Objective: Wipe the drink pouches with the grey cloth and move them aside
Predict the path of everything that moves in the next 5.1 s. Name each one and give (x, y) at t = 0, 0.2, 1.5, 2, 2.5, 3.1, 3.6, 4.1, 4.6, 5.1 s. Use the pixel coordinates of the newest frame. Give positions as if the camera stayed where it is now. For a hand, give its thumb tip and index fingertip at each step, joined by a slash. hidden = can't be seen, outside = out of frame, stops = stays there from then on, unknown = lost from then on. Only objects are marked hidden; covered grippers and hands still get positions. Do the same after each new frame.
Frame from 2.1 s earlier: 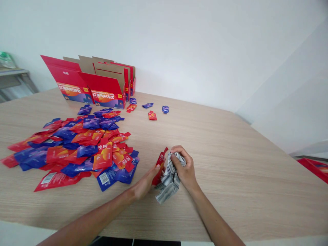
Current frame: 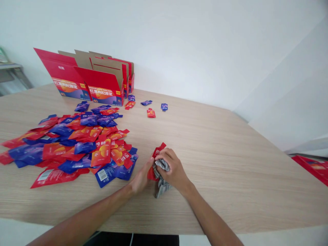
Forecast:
grey striped cloth: (162, 176) (159, 182) (165, 171) (167, 168) (163, 174) (161, 159) (163, 165) (172, 159) (168, 164) (163, 184)
red drink pouch: (155, 161) (153, 155) (126, 119) hidden hidden hidden hidden hidden hidden hidden
blue drink pouch: (164, 107) (164, 107) (164, 107) (164, 107) (164, 107) (164, 107) (165, 108) (167, 119) (162, 149) (150, 154)
left hand: (155, 157)/(161, 158) (153, 154)/(157, 157) (123, 118)/(120, 110) unknown
right hand: (158, 163)/(155, 162) (153, 169)/(150, 167) (162, 157)/(160, 156) (164, 158)/(161, 155) (157, 164)/(156, 159) (159, 154)/(160, 156) (160, 162)/(160, 155) (172, 149)/(171, 143) (168, 148)/(165, 148) (156, 157)/(154, 154)

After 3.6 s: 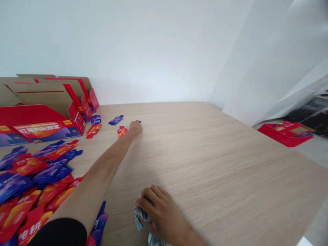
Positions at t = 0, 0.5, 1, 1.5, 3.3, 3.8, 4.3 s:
grey striped cloth: (145, 223) (155, 205) (151, 219) outside outside outside (145, 239)
blue drink pouch: (139, 122) (143, 137) (136, 199) (119, 221) (135, 241) (134, 239) (133, 237)
left hand: (142, 128)/(140, 125) (144, 143)/(142, 138) (134, 201)/(135, 185) (119, 228)/(129, 199) (131, 213)/(145, 209) unknown
right hand: (140, 216)/(136, 207) (153, 186)/(148, 181) (145, 193)/(142, 192) (124, 231)/(125, 216) (137, 217)/(130, 221) outside (142, 211)/(135, 214)

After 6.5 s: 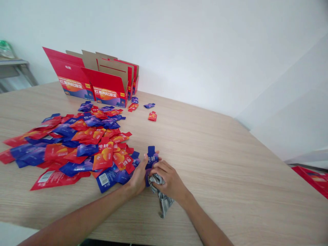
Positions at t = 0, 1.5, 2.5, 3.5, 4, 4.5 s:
grey striped cloth: (160, 193) (165, 184) (161, 194) (159, 197) (160, 195) (161, 195)
blue drink pouch: (151, 165) (157, 180) (152, 164) (82, 103) (62, 111) (71, 114)
left hand: (150, 154)/(158, 153) (153, 159)/(165, 164) (152, 154)/(160, 151) (58, 76)/(71, 96) (71, 94)/(63, 103) (97, 95)/(94, 101)
right hand: (151, 180)/(149, 178) (161, 166)/(159, 164) (152, 180)/(150, 177) (150, 185)/(148, 181) stops

